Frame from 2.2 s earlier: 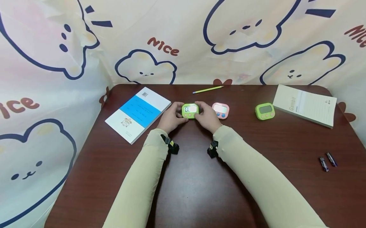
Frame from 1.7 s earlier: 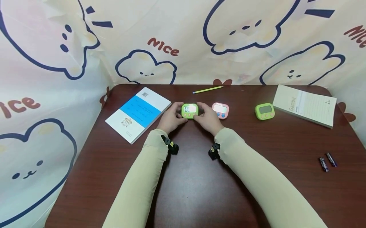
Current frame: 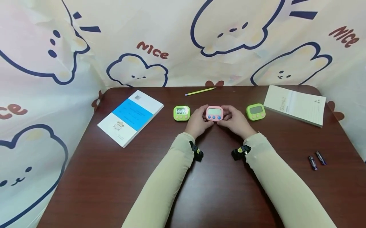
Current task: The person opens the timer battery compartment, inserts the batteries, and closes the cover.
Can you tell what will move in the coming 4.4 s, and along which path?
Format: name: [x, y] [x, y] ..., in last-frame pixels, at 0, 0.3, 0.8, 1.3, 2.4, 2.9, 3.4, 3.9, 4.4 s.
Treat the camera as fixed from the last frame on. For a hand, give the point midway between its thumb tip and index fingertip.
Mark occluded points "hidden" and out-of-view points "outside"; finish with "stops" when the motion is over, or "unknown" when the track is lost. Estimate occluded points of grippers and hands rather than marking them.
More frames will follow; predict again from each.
pink digital timer: [214, 113] [215, 114] [215, 122] [216, 128] [216, 128] [219, 125] stops
left hand: [207, 113] [206, 114] [206, 124] [206, 130] [206, 131] [207, 129] [201, 131] [200, 131] [199, 128]
right hand: [216, 114] [216, 115] [218, 124] [219, 131] [220, 130] [225, 127] [229, 123] stops

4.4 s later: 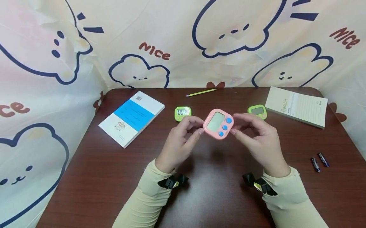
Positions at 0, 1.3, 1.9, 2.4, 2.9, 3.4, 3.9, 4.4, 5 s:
pink digital timer: [218, 124] [218, 127] [221, 130] [215, 144] [214, 145] [214, 145] [215, 140] [214, 138] [212, 136]
pink battery cover: hidden hidden [223, 121] [215, 136] [214, 136] [215, 135] [216, 129] [222, 124] [236, 128]
left hand: [200, 128] [203, 125] [207, 136] [210, 133] [208, 138] [209, 137] [212, 137] [209, 136] [207, 134]
right hand: [228, 124] [221, 127] [224, 129] [213, 136] [212, 136] [212, 136] [214, 129] [224, 126] [238, 129]

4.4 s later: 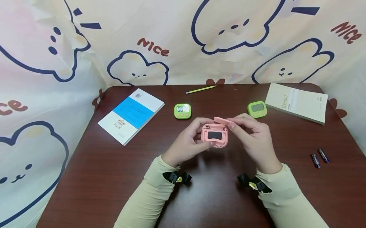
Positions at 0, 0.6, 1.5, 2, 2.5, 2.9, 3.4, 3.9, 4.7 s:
pink battery cover: [222, 121] [236, 125] [245, 146] stops
dark AAA battery: [324, 156] [324, 156] [324, 156] [324, 156] [323, 154] [322, 153] [308, 135] [252, 127] [215, 128]
right hand: [224, 123] [239, 126] [247, 143] [253, 144] [300, 141] [322, 153] [305, 138] [252, 130] [225, 124]

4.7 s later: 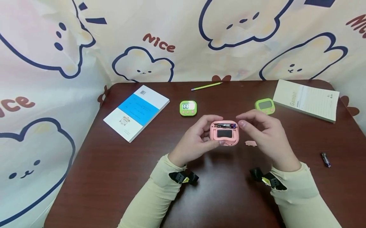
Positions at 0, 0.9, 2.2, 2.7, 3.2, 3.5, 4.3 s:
pink digital timer: [224, 133] [226, 135] [224, 133] [229, 138] [232, 143] [232, 143] [230, 139]
pink battery cover: [251, 143] hidden [249, 140] [243, 120] [231, 128] [230, 129] [227, 130]
dark AAA battery: [226, 126] [225, 128] [224, 126] [230, 130] [232, 135] [232, 135] hidden
left hand: [219, 131] [222, 134] [218, 131] [225, 136] [228, 141] [227, 139] [225, 138]
right hand: [234, 121] [230, 127] [248, 141] [244, 120] [232, 130] stops

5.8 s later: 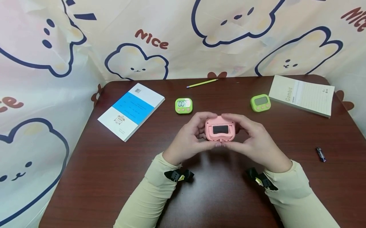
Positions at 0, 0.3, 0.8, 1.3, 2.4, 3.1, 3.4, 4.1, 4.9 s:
pink digital timer: [220, 129] [220, 130] [222, 131] [225, 132] [223, 126] [222, 124] [221, 124] [221, 123] [218, 119]
pink battery cover: [220, 120] [220, 121] [223, 120] [227, 121] hidden hidden hidden hidden hidden
left hand: [215, 131] [215, 132] [216, 131] [218, 132] [212, 127] [212, 126] [212, 125] [211, 124] [206, 119]
right hand: [219, 131] [219, 132] [220, 132] [219, 133] [220, 127] [220, 126] [220, 125] [221, 124] [221, 121]

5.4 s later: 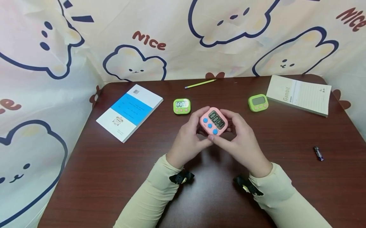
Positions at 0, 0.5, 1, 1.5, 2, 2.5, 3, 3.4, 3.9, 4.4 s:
pink digital timer: [214, 122] [216, 124] [215, 120] [215, 122] [216, 124] [218, 114] [217, 106] stops
left hand: [209, 123] [209, 123] [208, 120] [205, 123] [208, 125] [209, 114] [207, 105] [207, 105] [206, 103] [224, 106]
right hand: [212, 124] [217, 124] [217, 122] [217, 122] [218, 125] [221, 115] [220, 106] [221, 105] [233, 98] [264, 92]

